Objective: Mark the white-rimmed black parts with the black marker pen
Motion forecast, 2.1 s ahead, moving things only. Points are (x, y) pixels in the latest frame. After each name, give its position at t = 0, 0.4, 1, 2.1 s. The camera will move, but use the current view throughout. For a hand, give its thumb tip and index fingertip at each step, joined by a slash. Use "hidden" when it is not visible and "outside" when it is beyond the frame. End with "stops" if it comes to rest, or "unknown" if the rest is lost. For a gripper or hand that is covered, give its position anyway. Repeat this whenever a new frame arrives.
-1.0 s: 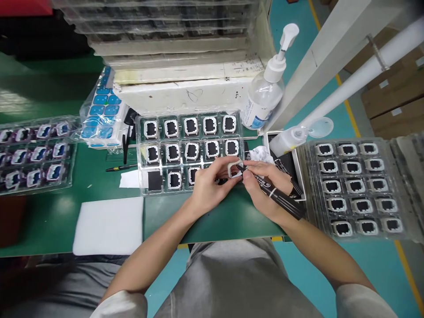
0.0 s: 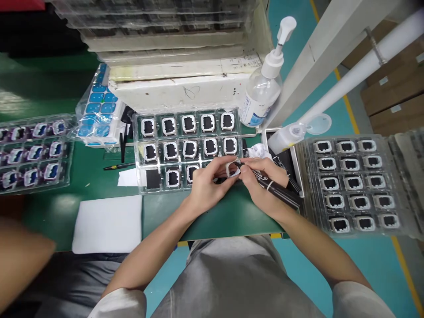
black marker pen: (269, 185) (266, 189) (263, 189) (278, 200)
left hand: (239, 176)/(235, 160) (238, 175)/(236, 160) (242, 176)/(234, 158) (246, 185)/(237, 159)
right hand: (243, 168)/(243, 170) (242, 169)/(241, 172) (241, 169)/(242, 172) (247, 180)/(248, 181)

